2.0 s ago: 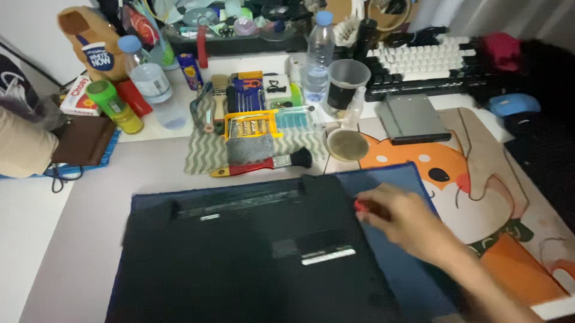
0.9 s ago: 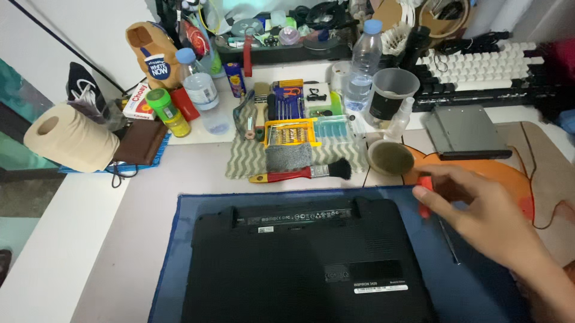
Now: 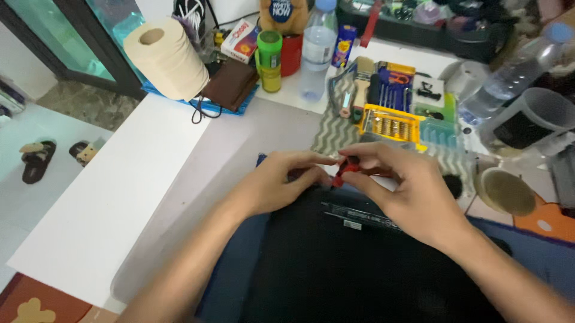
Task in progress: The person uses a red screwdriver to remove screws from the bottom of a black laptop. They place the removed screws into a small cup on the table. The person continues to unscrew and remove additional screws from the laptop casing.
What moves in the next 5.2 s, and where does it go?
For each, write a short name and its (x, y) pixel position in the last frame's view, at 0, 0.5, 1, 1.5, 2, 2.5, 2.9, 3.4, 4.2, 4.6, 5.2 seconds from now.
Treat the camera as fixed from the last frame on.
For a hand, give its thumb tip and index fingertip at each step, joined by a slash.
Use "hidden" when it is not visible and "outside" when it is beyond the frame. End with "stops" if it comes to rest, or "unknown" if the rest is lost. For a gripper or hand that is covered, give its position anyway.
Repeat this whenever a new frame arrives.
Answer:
red screwdriver: (344, 172) (334, 171) (332, 172) (333, 177) (337, 169) (345, 169) (337, 165) (343, 170) (341, 164) (334, 167) (330, 169)
left hand: (321, 170)/(339, 165) (318, 189)/(332, 174) (317, 192)/(331, 185) (329, 193)/(324, 193) (333, 189)/(333, 193) (334, 181)/(345, 167) (341, 186)/(339, 168) (337, 183)/(338, 173) (334, 180)/(338, 170) (330, 179)/(338, 175) (337, 184)/(336, 172)
right hand: (348, 180)/(340, 154) (337, 179)/(328, 154) (345, 176)/(326, 150) (351, 180)/(323, 158) (333, 174)/(327, 151) (353, 169)/(332, 155) (334, 174)/(339, 172) (331, 175)/(334, 161) (341, 167)/(330, 153) (346, 164)/(328, 145) (331, 167)/(335, 160)

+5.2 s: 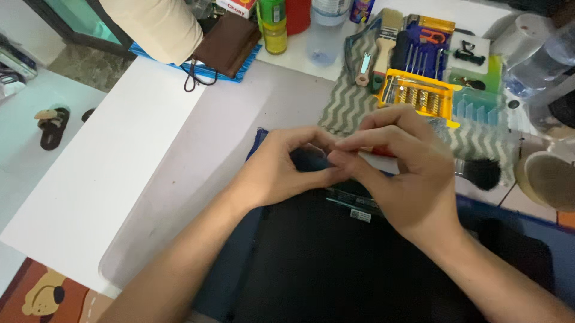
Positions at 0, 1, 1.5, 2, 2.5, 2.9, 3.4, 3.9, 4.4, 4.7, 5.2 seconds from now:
red screwdriver: (336, 154) (343, 148) (343, 153) (346, 158) (496, 147) (545, 198) (548, 204) (547, 200) (556, 203) (553, 206) (554, 214)
left hand: (345, 172)/(345, 157) (344, 172)/(352, 141) (331, 179)/(342, 168) (327, 190)/(333, 179) (335, 182)/(333, 178) (368, 170)/(368, 170) (461, 178)/(465, 181) (488, 172)/(465, 188) (483, 186)/(473, 187) (478, 192)/(484, 192) (481, 212)/(471, 199)
right hand: (338, 151)/(343, 144) (348, 142)/(348, 120) (358, 144)/(336, 124) (327, 169)/(328, 143) (512, 157)/(515, 102) (548, 204)/(557, 160) (557, 210)/(548, 177) (554, 205)/(555, 171) (567, 210)/(554, 178) (554, 214)/(550, 182) (542, 213)/(545, 192)

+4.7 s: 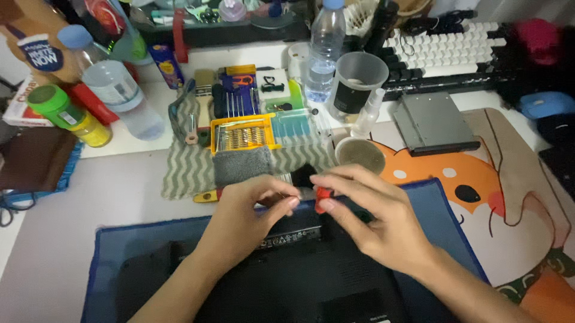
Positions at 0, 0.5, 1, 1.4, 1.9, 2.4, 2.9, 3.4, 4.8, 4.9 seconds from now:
left hand: (296, 202)/(298, 200) (306, 217)/(295, 210) (304, 215)/(298, 209) (296, 203)/(306, 204) (310, 224)/(298, 221) (309, 228)/(299, 226) stops
right hand: (325, 204)/(314, 181) (321, 206)/(315, 190) (320, 208)/(322, 191) (320, 210)/(324, 187) (336, 194)/(327, 171) (319, 207)/(327, 182) (333, 192)/(323, 175) (319, 205)/(326, 178) (329, 200)/(319, 182) (320, 203)/(323, 189)

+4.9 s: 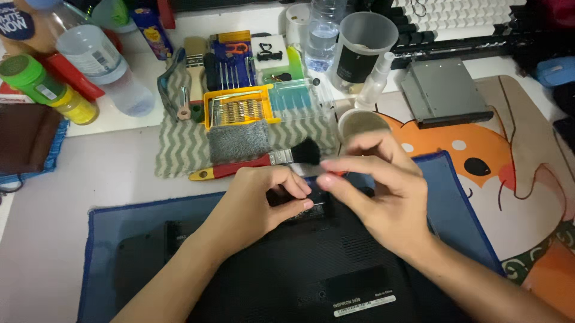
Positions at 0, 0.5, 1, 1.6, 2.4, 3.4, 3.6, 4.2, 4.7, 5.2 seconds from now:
red screwdriver: (334, 174) (330, 174) (330, 172) (328, 174) (336, 171) (368, 160) (368, 158) (362, 166) (117, 225) (73, 232)
left hand: (312, 207)/(303, 204) (313, 206)/(304, 203) (313, 206)/(303, 205) (320, 202)/(311, 200) (324, 198)/(317, 199) (320, 197)/(316, 200) (317, 191)/(313, 197) (189, 130)/(207, 116) (64, 190)/(90, 184) (44, 197)/(108, 197)
right hand: (323, 179)/(326, 164) (341, 168)/(319, 156) (337, 170)/(325, 153) (340, 167)/(322, 150) (327, 174)/(329, 149) (376, 156)/(386, 131) (379, 153)/(394, 131) (364, 163)/(382, 141) (116, 238)/(108, 214) (80, 255)/(56, 225)

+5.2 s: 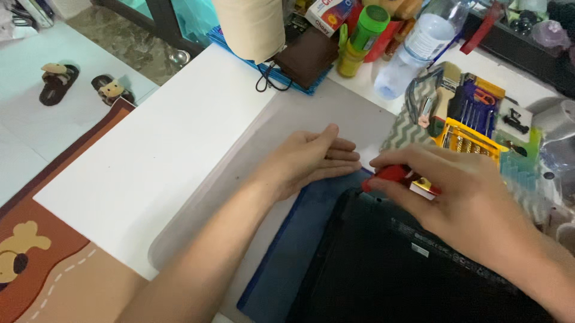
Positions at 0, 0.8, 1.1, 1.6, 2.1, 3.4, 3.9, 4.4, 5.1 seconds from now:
red screwdriver: (388, 177) (554, 300) outside outside outside outside outside outside outside
left hand: (339, 125)/(356, 152) (402, 162)/(399, 153) (545, 190)/(535, 206) (558, 195)/(555, 205) (530, 193)/(544, 198) (529, 175)/(537, 181) (538, 170)/(549, 182) (535, 179)/(571, 183) outside
right hand: (378, 196)/(375, 161) (563, 307)/(560, 282) outside outside outside outside outside outside outside

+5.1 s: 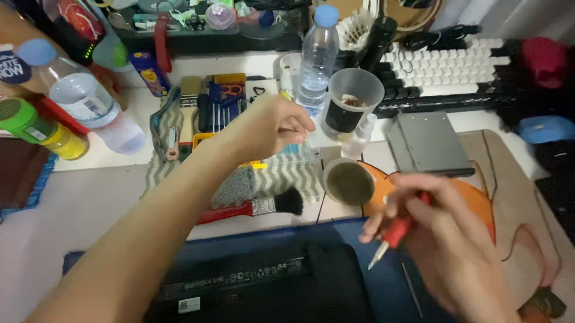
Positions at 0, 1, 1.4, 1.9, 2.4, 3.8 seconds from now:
red screwdriver: (397, 230) hidden hidden (317, 146) (370, 199) (374, 227)
left hand: (303, 140)/(314, 135) (259, 167)/(262, 149) (254, 155)/(260, 144) (278, 147)/(282, 129) (302, 143)/(312, 145) (285, 138)/(308, 129)
right hand: (414, 200)/(388, 186) (314, 152)/(322, 152) (303, 154)/(306, 150) (305, 151)/(305, 146) (352, 202)/(351, 198) (351, 226)/(351, 219)

